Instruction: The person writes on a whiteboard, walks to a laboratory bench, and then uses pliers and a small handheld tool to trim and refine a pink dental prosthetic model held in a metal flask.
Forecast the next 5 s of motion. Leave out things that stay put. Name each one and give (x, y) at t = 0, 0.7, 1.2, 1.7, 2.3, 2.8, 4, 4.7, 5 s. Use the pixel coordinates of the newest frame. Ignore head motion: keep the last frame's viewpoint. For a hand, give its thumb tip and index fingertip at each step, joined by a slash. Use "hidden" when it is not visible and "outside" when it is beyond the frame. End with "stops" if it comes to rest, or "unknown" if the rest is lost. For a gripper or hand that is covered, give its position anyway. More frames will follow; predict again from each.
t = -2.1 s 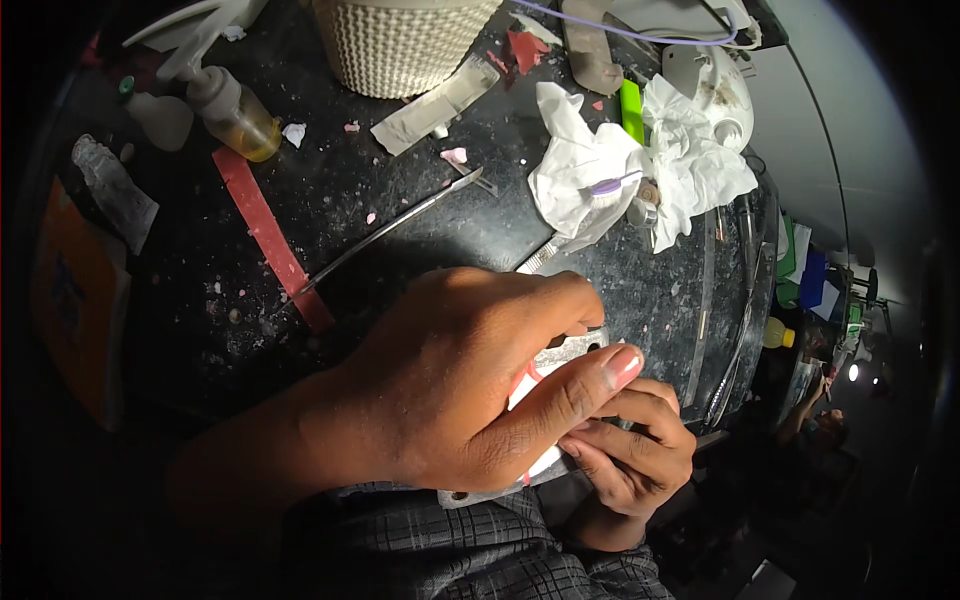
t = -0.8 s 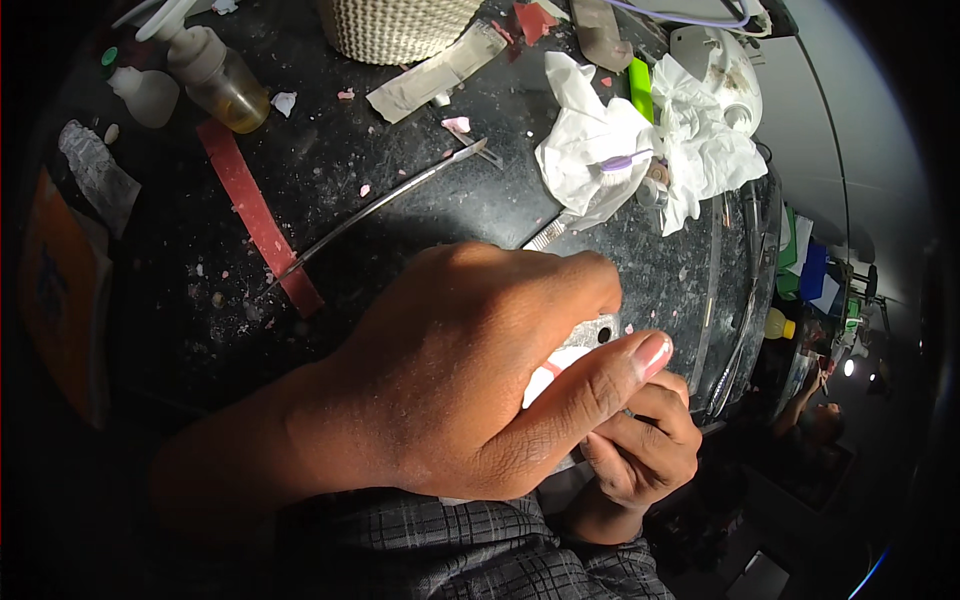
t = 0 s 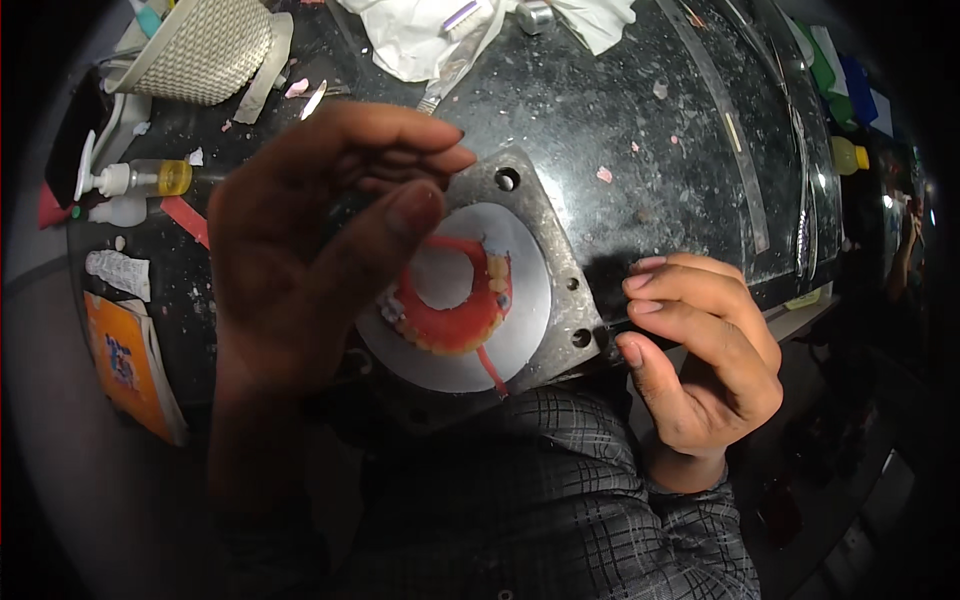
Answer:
metal flask with pink dental prosthesis: (458, 292) (476, 332) (492, 321) (502, 323) (508, 323) (515, 321) (478, 324) (479, 348) (477, 348)
left hand: (422, 204)/(437, 131) (521, 441)/(403, 270) (528, 451)/(410, 285) (538, 463)/(418, 297) (537, 462)/(427, 301) (535, 459)/(433, 310) (468, 379)/(380, 246) (451, 377)/(379, 274) (461, 385)/(378, 281)
right hand: (613, 330)/(635, 307) (531, 334)/(541, 284) (531, 341)/(523, 302) (535, 345)/(527, 310) (535, 348)/(533, 319) (534, 351)/(539, 326) (671, 341)/(687, 283) (626, 411)/(613, 381) (625, 412)/(613, 383)

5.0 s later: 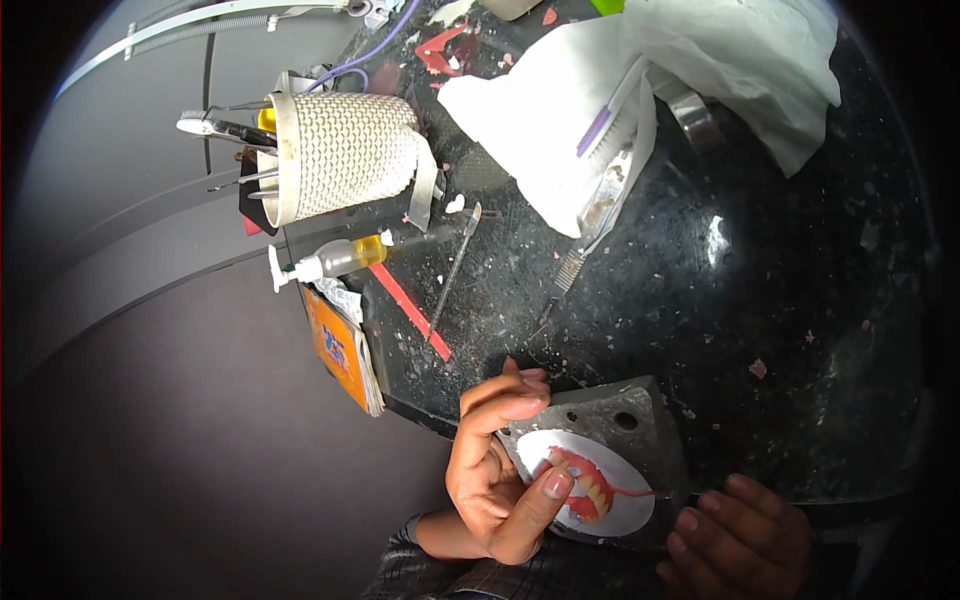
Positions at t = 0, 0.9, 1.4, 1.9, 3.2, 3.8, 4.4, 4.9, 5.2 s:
metal flask with pink dental prosthesis: (588, 472) (587, 467) (612, 458) (615, 467) (618, 463) (628, 470) (624, 468) (611, 468) (601, 468)
left hand: (564, 492)/(531, 394) (551, 475)/(524, 380) (564, 548)/(518, 384) (594, 553)/(532, 403) (574, 479)/(556, 438) (588, 570)/(528, 429) (589, 561)/(534, 415) (589, 559)/(524, 409) (593, 555)/(529, 394)
right hand: (680, 564)/(676, 544) (682, 554)/(687, 534) (696, 546)/(726, 520) (612, 529)/(648, 505) (592, 547)/(627, 514) (592, 545)/(613, 513) (609, 537)/(635, 503) (604, 523)/(635, 489) (606, 519)/(631, 481)

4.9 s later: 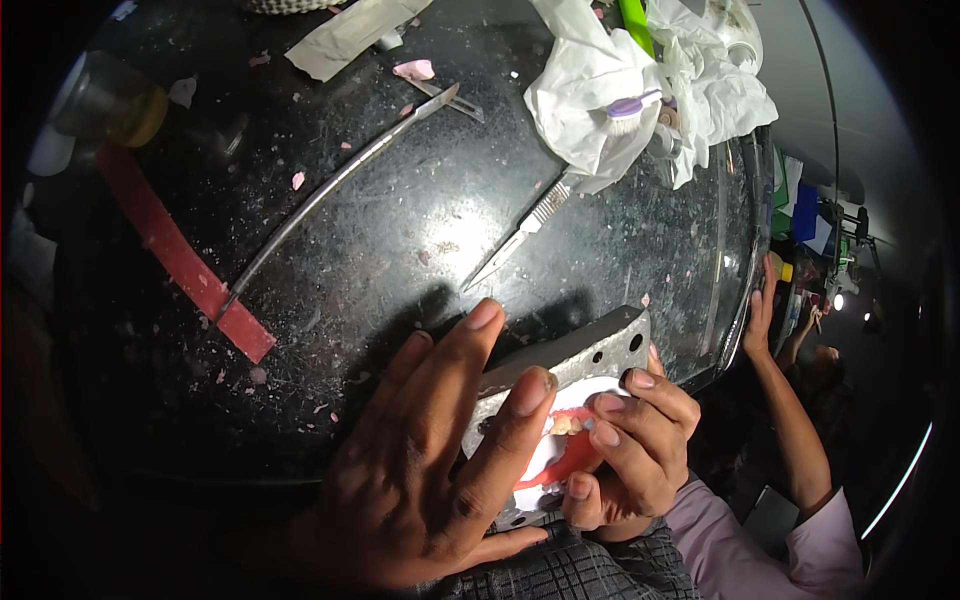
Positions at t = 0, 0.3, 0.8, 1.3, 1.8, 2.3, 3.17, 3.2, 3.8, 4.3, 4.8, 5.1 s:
metal flask with pink dental prosthesis: (558, 423) (555, 426) (556, 423) (544, 386) (530, 377) (526, 385) (542, 413) (544, 416) (542, 392) (548, 390) stops
steel pliers: (735, 327) (735, 327) (735, 327) (735, 327) (727, 284) (713, 321) (572, 450) (568, 452) (552, 460) (559, 462) (566, 463) (570, 468)
left hand: (548, 528)/(546, 375) (542, 525)/(538, 355) (522, 499)/(535, 374) (508, 448)/(477, 369) (502, 435)/(477, 341) (472, 440)/(430, 394) (495, 457)/(488, 436) (506, 456)/(505, 438) (548, 433)/(546, 302) (560, 438)/(551, 313) (566, 433)/(547, 323) (573, 433)/(537, 325)
right hand: (563, 480)/(583, 430) (575, 470)/(595, 417) (634, 435)/(647, 402) (702, 383)/(718, 367) (707, 319)/(728, 308) (724, 353)/(713, 333) (588, 486)/(563, 443) (581, 491)/(556, 451) (565, 500)/(525, 474) unknown

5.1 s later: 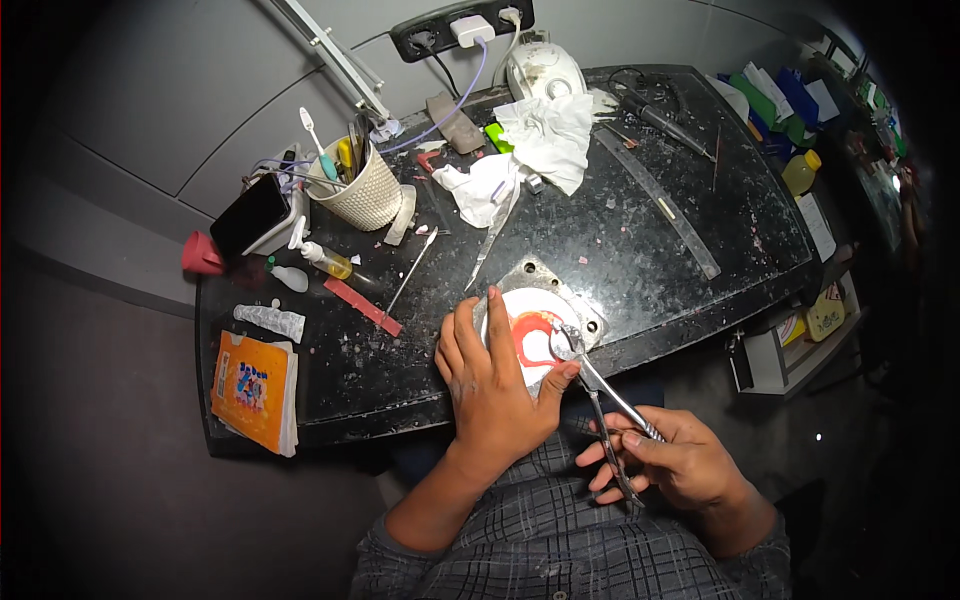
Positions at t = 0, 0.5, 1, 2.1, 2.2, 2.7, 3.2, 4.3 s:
steel pliers: (603, 402) (596, 400) (621, 398) (622, 384) (620, 385) (620, 386) (624, 381) (617, 387)
left hand: (579, 364)/(495, 294) (581, 363)/(492, 293) (576, 357)/(491, 287) (571, 367)/(510, 284) stops
right hand: (625, 433)/(595, 428) (609, 426)/(585, 433) (633, 422)/(605, 428) (651, 428)/(612, 425) (653, 426)/(614, 425) (659, 427)/(622, 430) (656, 433)/(613, 429) (648, 425)/(608, 419)

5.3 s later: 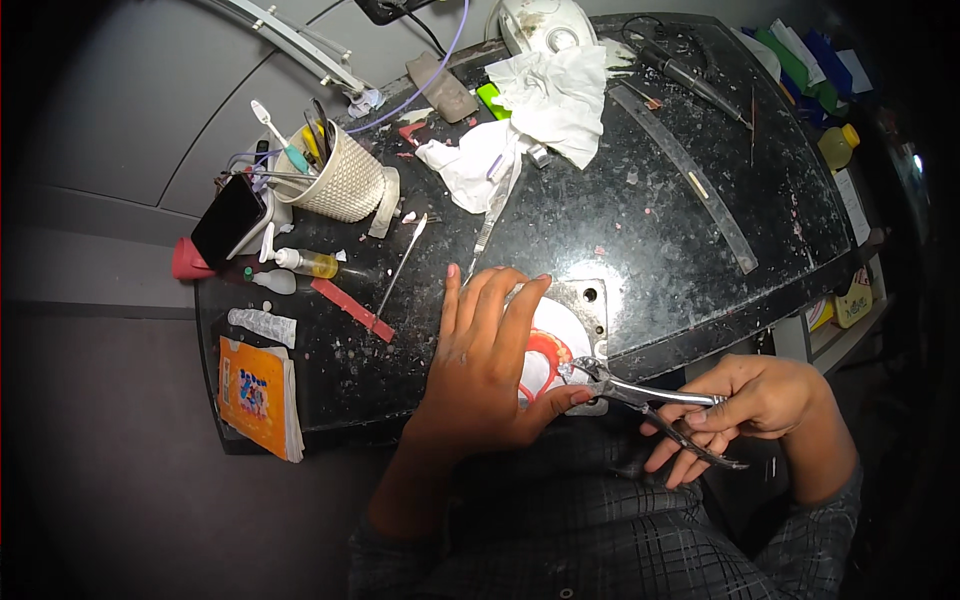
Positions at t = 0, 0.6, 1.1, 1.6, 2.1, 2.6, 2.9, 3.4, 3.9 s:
metal flask with pink dental prosthesis: (543, 346) (544, 351) (545, 351) (542, 347) (546, 345) (522, 322) (508, 329) stops
steel pliers: (648, 402) (655, 396) (645, 393) (659, 400) (688, 302) (660, 216) (651, 205) hidden hidden
left hand: (590, 396)/(541, 283) (597, 401)/(543, 287) (593, 393)/(542, 285) (576, 386)/(532, 281) (592, 391)/(513, 280) (583, 352)/(484, 254) (404, 279)/(382, 268) (403, 223)/(398, 227) (402, 223)/(396, 225)
right hand: (690, 422)/(653, 431) (696, 408)/(672, 432) (686, 419)/(661, 434) (686, 434)/(650, 425) (702, 343)/(696, 304) (681, 264)/(689, 220) (683, 251)/(687, 215) (585, 221)/(566, 191) (517, 214)/(504, 216)

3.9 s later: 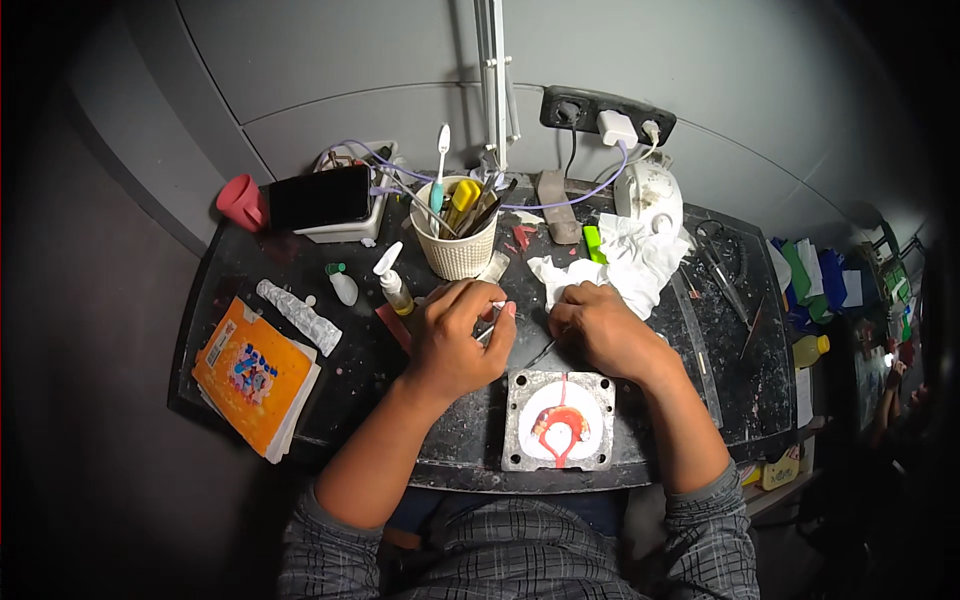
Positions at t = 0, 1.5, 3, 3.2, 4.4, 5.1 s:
steel scalpel: (549, 345) (605, 429) (601, 433) (601, 432) (601, 434) (593, 437)
left hand: (504, 305)/(500, 305) (565, 399)/(571, 372) (554, 369)/(553, 370) stops
right hand: (572, 335)/(561, 331) (608, 434)/(618, 428) (606, 433)/(626, 445) (607, 436)/(625, 445) (607, 437)/(626, 442) (596, 441)/(620, 448)

